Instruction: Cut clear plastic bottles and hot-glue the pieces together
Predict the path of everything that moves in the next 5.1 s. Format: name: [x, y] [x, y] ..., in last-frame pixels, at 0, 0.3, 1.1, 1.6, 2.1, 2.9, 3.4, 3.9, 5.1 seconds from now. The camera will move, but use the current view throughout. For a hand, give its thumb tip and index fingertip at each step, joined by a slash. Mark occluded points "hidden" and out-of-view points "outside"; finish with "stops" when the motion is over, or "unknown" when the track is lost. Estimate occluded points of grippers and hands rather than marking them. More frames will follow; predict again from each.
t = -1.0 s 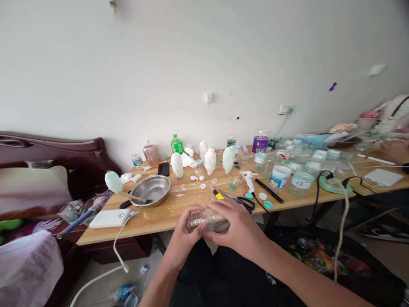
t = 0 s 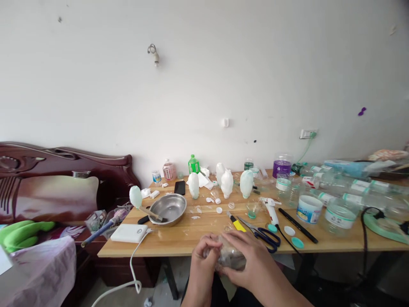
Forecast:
clear ribbed plastic bottle: [227, 255] [232, 251] [227, 257] [228, 259] [226, 247] [226, 264] [237, 276] [249, 289] [236, 232]
left hand: [220, 243]/[220, 250] [222, 243]/[224, 243] [230, 255]/[224, 239] [224, 249]/[223, 245] [223, 256]/[213, 233] [230, 278]/[222, 243] unknown
right hand: [228, 266]/[220, 235] [231, 262]/[223, 233] [231, 269]/[223, 240] [227, 275]/[220, 243] [242, 262]/[229, 226] [241, 276]/[240, 240] unknown

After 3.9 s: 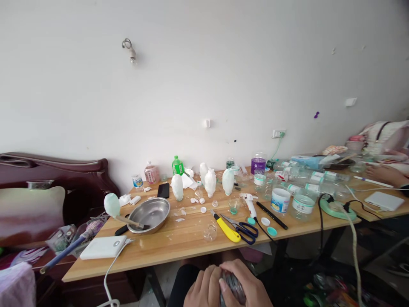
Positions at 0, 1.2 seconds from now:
clear ribbed plastic bottle: [231, 287] [217, 232]
left hand: [211, 285]/[219, 271] [224, 245]/[218, 230]
right hand: [222, 281]/[219, 271] [211, 232]/[210, 225]

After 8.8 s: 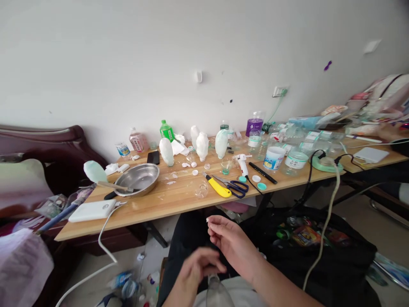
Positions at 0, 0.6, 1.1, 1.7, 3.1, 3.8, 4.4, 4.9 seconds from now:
right hand: [211, 226]/[209, 222] [204, 254]/[200, 252] [207, 253]/[202, 252] [206, 256]/[202, 255] [208, 254]/[205, 258] [208, 255]/[204, 256] [209, 256]/[207, 261] [206, 256]/[208, 265]

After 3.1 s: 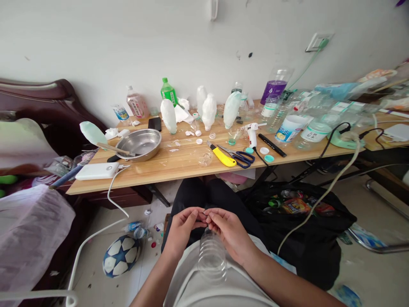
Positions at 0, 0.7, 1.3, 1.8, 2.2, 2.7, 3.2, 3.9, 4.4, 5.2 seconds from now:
clear ribbed plastic bottle: [212, 253] [212, 253] [212, 253] [212, 253] [212, 253] [212, 253] [212, 253] [212, 253] [212, 253] [182, 206]
left hand: [201, 211]/[205, 213] [201, 219]/[206, 213] [205, 211]/[208, 220] [193, 210]/[195, 213] [196, 214]/[200, 210] [201, 221]/[206, 217] [196, 224]/[204, 215] [198, 221]/[204, 216] [208, 236]/[216, 227] [176, 193]/[190, 191]
right hand: [208, 212]/[205, 215] [208, 213]/[204, 213] [209, 214]/[207, 218] [207, 214]/[208, 221] [205, 217]/[206, 218] [204, 214]/[204, 220] [204, 213]/[199, 219] [205, 214]/[201, 217] [216, 225]/[213, 227] [221, 214]/[215, 204]

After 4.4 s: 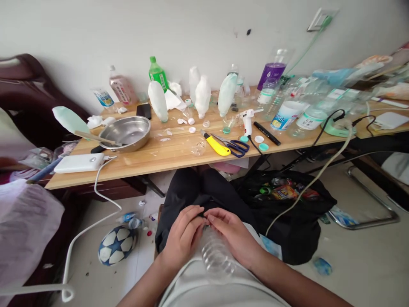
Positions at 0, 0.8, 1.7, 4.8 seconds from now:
clear ribbed plastic bottle: [217, 254] [173, 196] [207, 209] hidden
left hand: [199, 227]/[207, 218] [164, 185]/[180, 183] [204, 216]/[202, 193] unknown
right hand: [207, 216]/[205, 218] [213, 204]/[208, 194] [210, 206]/[203, 195] unknown

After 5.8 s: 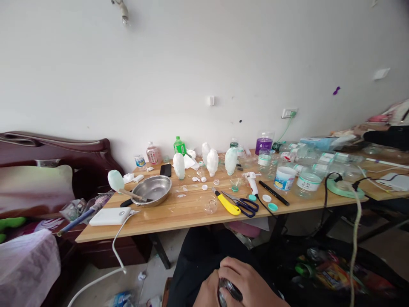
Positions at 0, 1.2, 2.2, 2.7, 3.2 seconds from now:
clear ribbed plastic bottle: [227, 292] [227, 274] [225, 277] [221, 266] [217, 255]
right hand: [227, 290]/[222, 287] [227, 290]/[225, 244] [227, 270]/[223, 276] unknown

